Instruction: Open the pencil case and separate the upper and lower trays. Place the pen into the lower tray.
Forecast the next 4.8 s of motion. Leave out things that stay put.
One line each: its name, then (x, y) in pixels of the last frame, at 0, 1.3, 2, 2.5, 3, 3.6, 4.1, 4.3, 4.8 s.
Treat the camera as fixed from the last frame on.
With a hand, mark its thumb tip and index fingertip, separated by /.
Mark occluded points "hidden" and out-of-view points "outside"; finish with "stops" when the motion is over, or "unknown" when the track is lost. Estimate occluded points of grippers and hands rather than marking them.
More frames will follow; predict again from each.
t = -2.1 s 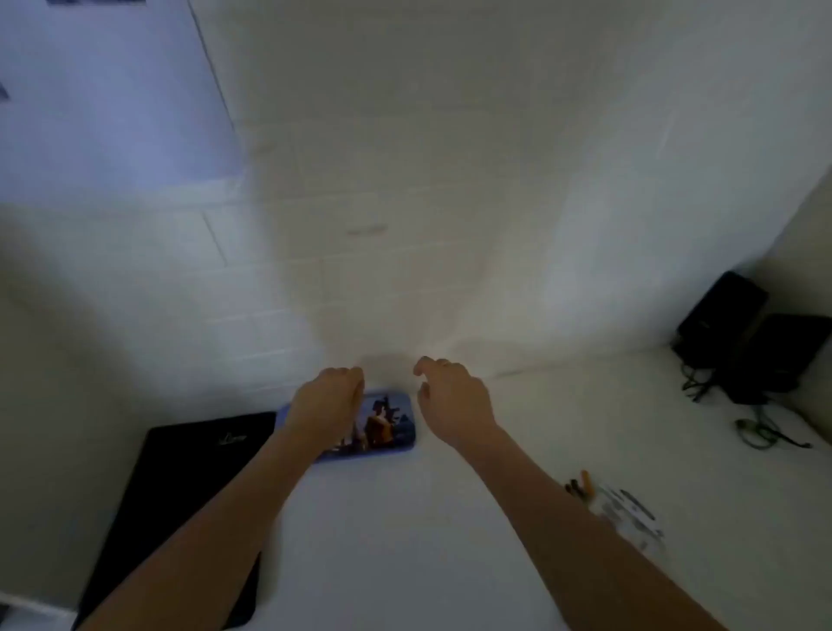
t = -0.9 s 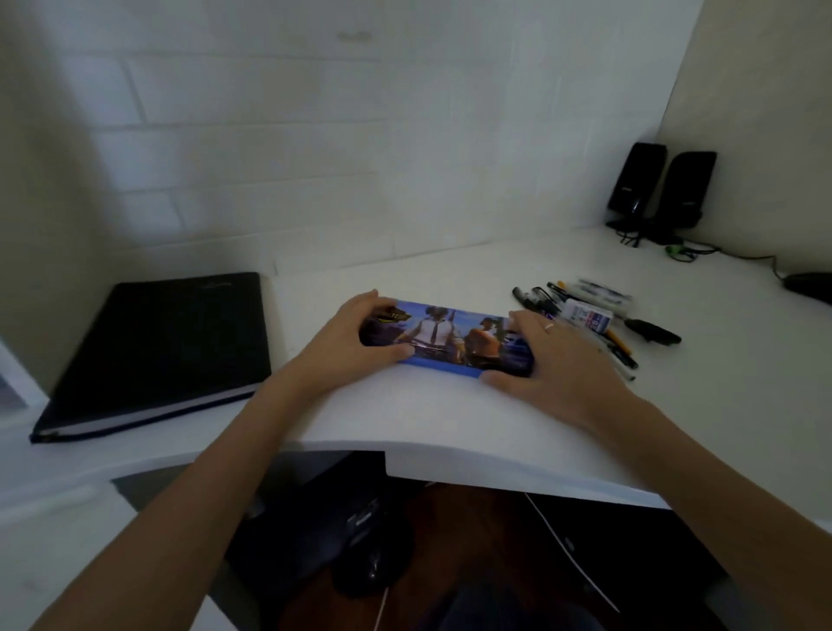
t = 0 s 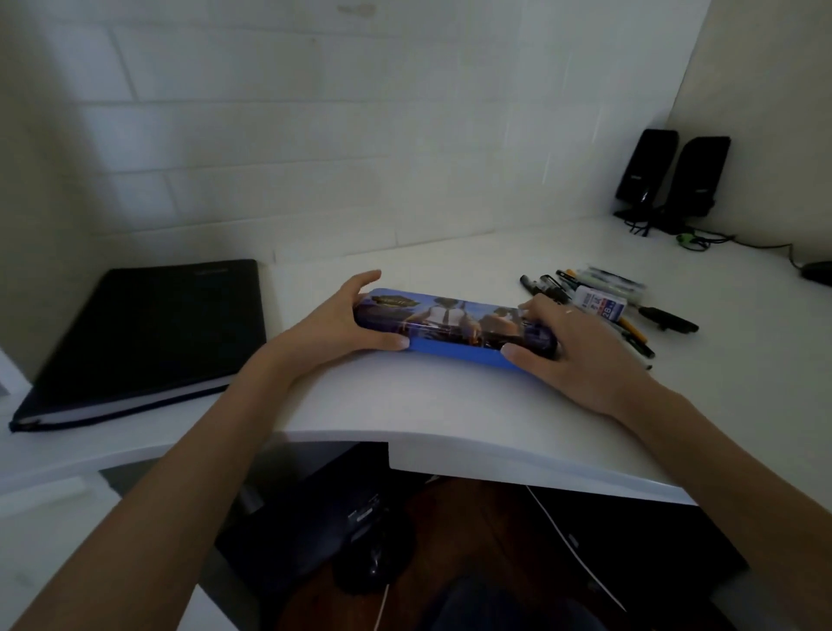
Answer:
blue hinged pencil case: (455, 330) (437, 296) (433, 299) (387, 273) (366, 273) stops
shallow blue inner tray: hidden (442, 314) (440, 312) (442, 320) (471, 314) (488, 340) (510, 339) stops
left hand: (404, 343)/(388, 273) (422, 338)/(378, 282) (413, 344)/(373, 273) (385, 321)/(334, 275) (379, 309)/(333, 282) (349, 299)/(346, 301) (405, 312)/(410, 296) (440, 311)/(443, 299) (480, 319)/(487, 311)
right hand: (503, 344)/(533, 335) (473, 319)/(462, 313) (471, 335)/(475, 322) (486, 341)/(500, 342) (489, 342)/(484, 338) (508, 353)/(504, 361) (608, 297)/(591, 296) (616, 287)/(600, 288) (598, 305)/(590, 295)

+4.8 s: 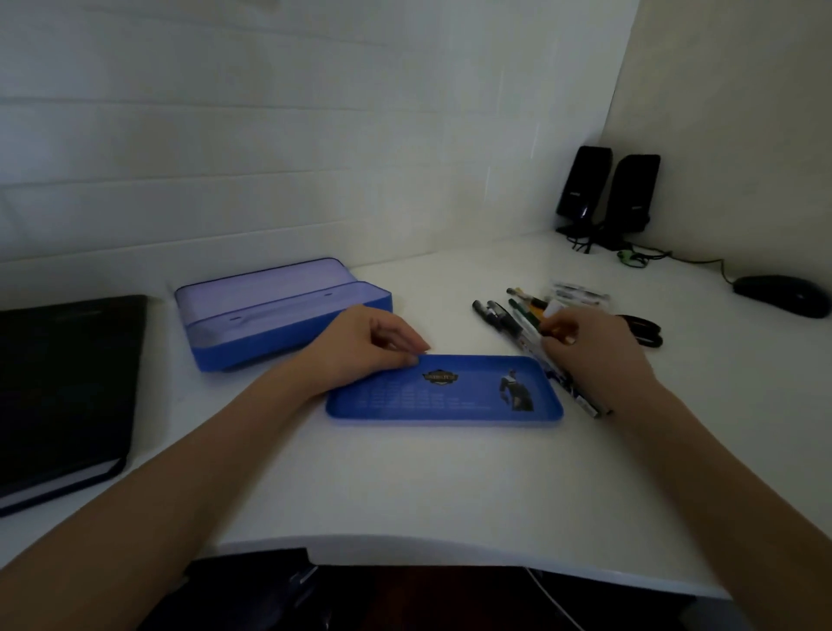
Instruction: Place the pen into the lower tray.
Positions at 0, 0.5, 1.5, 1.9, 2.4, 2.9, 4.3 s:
dark green pencil: (532, 315) (543, 312) (441, 372) (452, 365) stops
white pencil: hidden hidden hidden hidden hidden (539, 332) (451, 369)
left hand: (418, 359)/(426, 349) (432, 366)/(435, 355) (437, 339)/(443, 341) (420, 365)/(435, 350) (417, 364)/(436, 347) (410, 366)/(433, 347) (411, 374)/(438, 348)
right hand: (547, 335)/(538, 323) (534, 335)/(557, 346) (486, 372)/(480, 368) (512, 318)/(506, 312) (562, 337)/(560, 338) (548, 331)/(554, 337) (556, 320)/(551, 313)

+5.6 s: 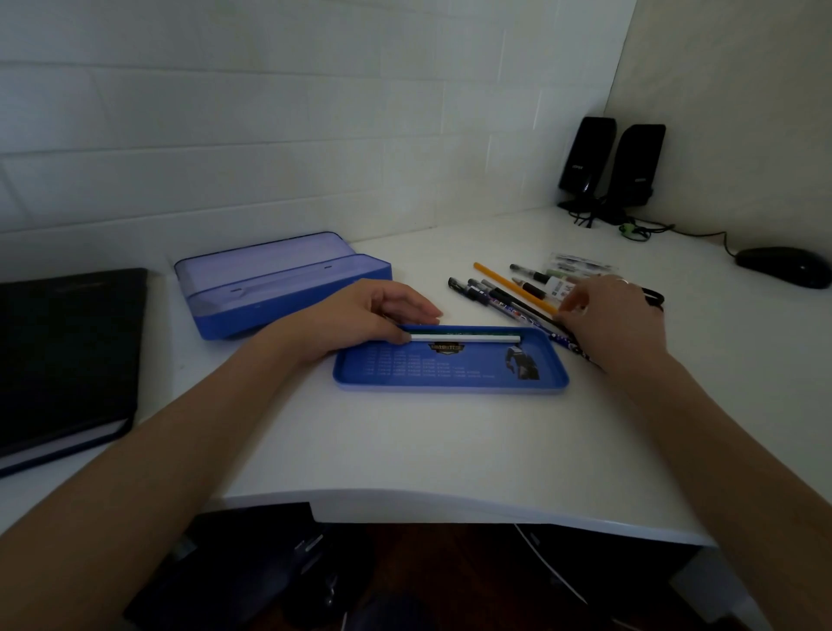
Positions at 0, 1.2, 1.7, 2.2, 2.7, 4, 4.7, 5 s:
yellow-orange pencil: (526, 295) (434, 347) (448, 340) stops
blue patterned pencil: (528, 317) (528, 317) (528, 317) (522, 312) (505, 277) (451, 347) stops
left hand: (405, 343)/(437, 317) (426, 342)/(432, 315) (423, 338)/(430, 313) (422, 337)/(429, 314) (419, 335)/(429, 313) (419, 350)/(435, 319) stops
right hand: (558, 307)/(562, 306) (486, 346)/(502, 345) (537, 309)/(538, 308) (535, 309)/(535, 311) (531, 283)/(526, 283) (622, 291)/(603, 265) (561, 276)/(552, 280) (594, 302)/(578, 291)

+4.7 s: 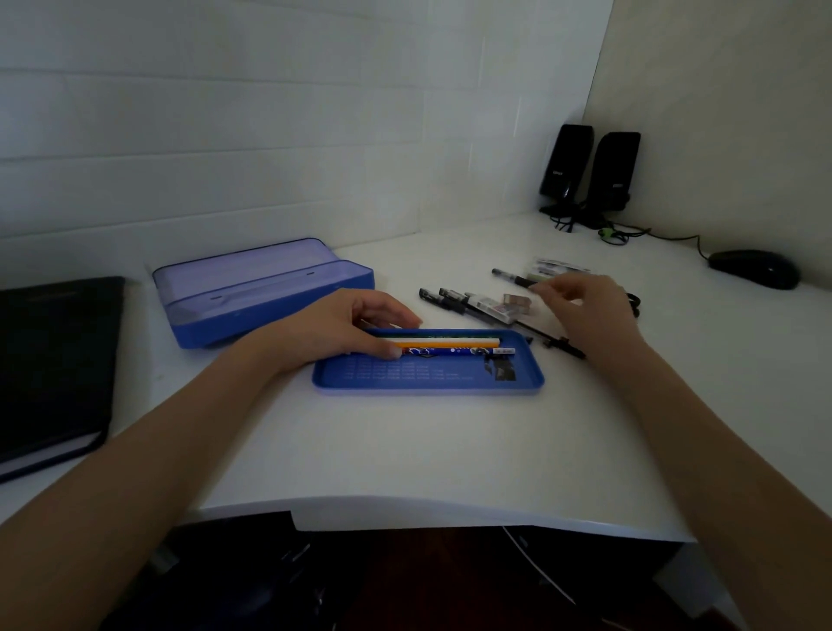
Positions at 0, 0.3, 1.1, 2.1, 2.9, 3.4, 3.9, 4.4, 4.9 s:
black pencil: (529, 329) (529, 329) (529, 329) (537, 312) (449, 351) (435, 354) stops
black-grip pen with silver tip: (513, 295) (513, 295) (513, 295) (513, 295) (513, 295) (513, 295) (513, 295) (526, 301) (526, 284)
left hand: (401, 354)/(417, 324) (404, 354)/(418, 324) (404, 353)/(420, 324) (405, 353)/(419, 325) (401, 324)/(420, 319) (391, 361)/(421, 326) stops
right hand: (540, 280)/(532, 284) (573, 305)/(558, 294) (542, 316)/(529, 307) (553, 314)/(545, 313) (483, 352)/(486, 351) (534, 275)/(537, 274) (567, 297)/(561, 304) (537, 301)/(541, 304) (536, 287)/(537, 289)

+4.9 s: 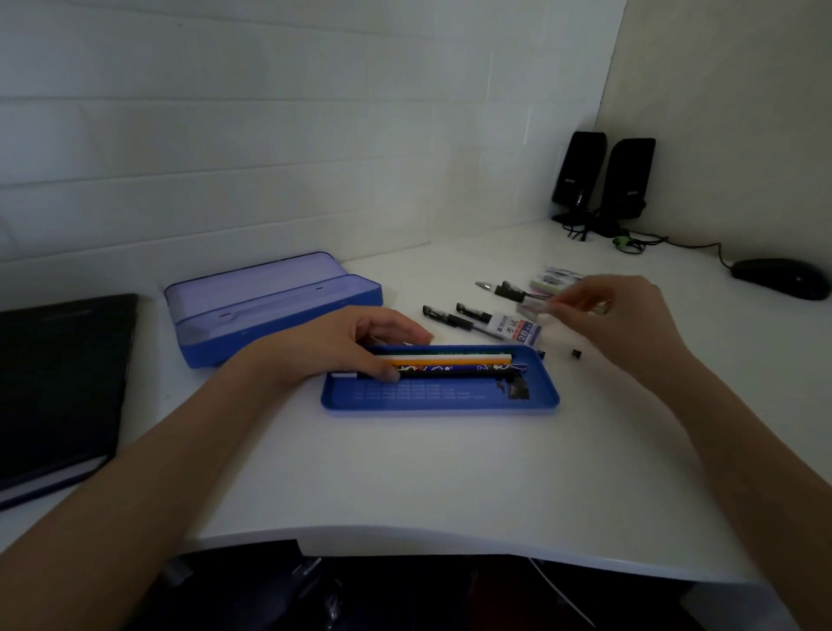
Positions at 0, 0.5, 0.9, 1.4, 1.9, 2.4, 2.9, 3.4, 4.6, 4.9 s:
black-grip pen with silver tip: (536, 302) (422, 381) stops
clear gel pen with black cap: (543, 304) (543, 304) (543, 304) (547, 310) (469, 365) (422, 389) stops
clear gel pen with black cap: (515, 329) (515, 329) (515, 329) (515, 329) (515, 329) (515, 329) (515, 329) (509, 328) (458, 364) (428, 386)
left hand: (400, 379)/(429, 341) (404, 368)/(429, 339) (402, 385)/(432, 342) (393, 389)/(433, 343) (378, 387)/(423, 344) (392, 383)/(426, 343) (387, 396)/(428, 345) (385, 394)/(429, 344) (392, 364)/(424, 341) (398, 360)/(426, 341)
right hand: (547, 302)/(548, 304) (437, 382)/(440, 382) (538, 294)/(542, 286) (565, 313)/(562, 317) (497, 362)/(481, 357) (454, 392)/(462, 392) (478, 314)/(481, 321) (539, 323)/(532, 323) (484, 367)/(471, 361) (461, 387)/(451, 381)

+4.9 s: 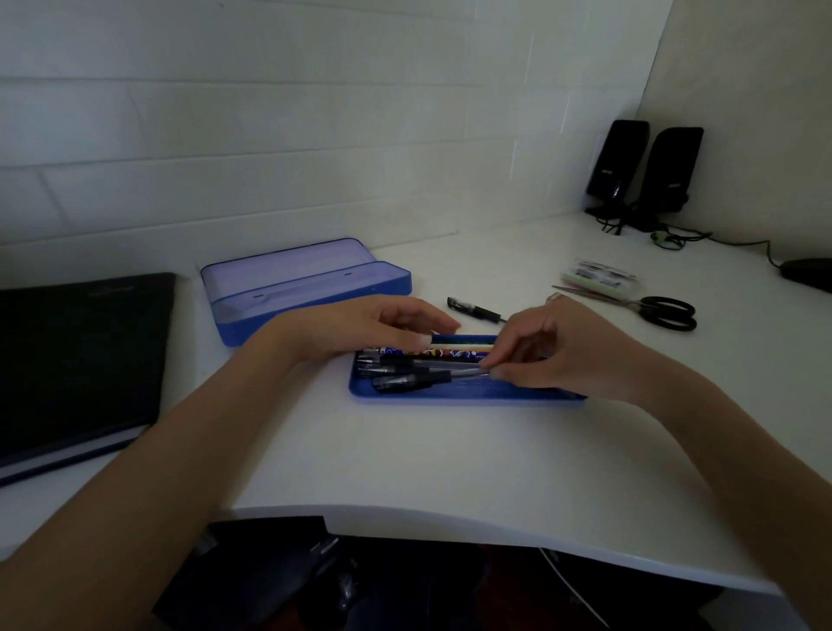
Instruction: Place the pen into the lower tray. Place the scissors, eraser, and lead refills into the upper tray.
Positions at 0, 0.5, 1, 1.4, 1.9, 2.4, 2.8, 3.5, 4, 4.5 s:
blue hinged pencil case: (303, 290) (303, 290) (303, 290) (303, 290) (303, 290) (303, 290) (303, 290) (303, 290) (303, 293) (358, 300)
shallow blue inner tray: (468, 370) (468, 370) (468, 370) (468, 370) (468, 370) (468, 370) (468, 370) (467, 373) (492, 310) (518, 300)
yellow-orange pencil: (464, 350) (464, 350) (464, 350) (464, 350) (464, 350) (464, 350) (464, 350) (465, 352) (499, 301) (525, 291)
blue patterned pencil: (460, 354) (460, 354) (460, 354) (460, 354) (460, 354) (460, 354) (460, 354) (460, 357) (495, 304) (521, 293)
black-grip pen with silver tip: (452, 367) (452, 367) (452, 367) (452, 367) (452, 367) (452, 367) (452, 367) (449, 368) (482, 306) (508, 296)
clear gel pen with black cap: (448, 376) (448, 376) (448, 376) (448, 376) (448, 376) (448, 376) (448, 376) (447, 377) (479, 310) (505, 300)
clear gel pen with black cap: (460, 373) (445, 385) (445, 385) (445, 385) (445, 385) (445, 385) (445, 385) (443, 386) (475, 314) (501, 304)
clear gel pen with black cap: (504, 320) (504, 320) (510, 322) (516, 323) (472, 359) (467, 390) (455, 394) (453, 396) (476, 319) (502, 309)
left hand: (427, 347)/(455, 330) (419, 382)/(458, 333) (417, 385)/(461, 335) (412, 388)/(463, 338) (415, 385)/(462, 339) (413, 384)/(459, 338) (420, 386)/(463, 340) (427, 303)/(444, 308) (381, 288)/(376, 288) (425, 328)/(434, 328)
right hand: (491, 377)/(482, 371) (527, 311)/(521, 302) (532, 319)/(526, 317) (532, 324)/(537, 327) (504, 355)/(507, 352) (495, 391)/(512, 390) (479, 394)/(494, 392) (477, 415)/(451, 327) (502, 332)/(513, 296) (526, 294)/(527, 270)

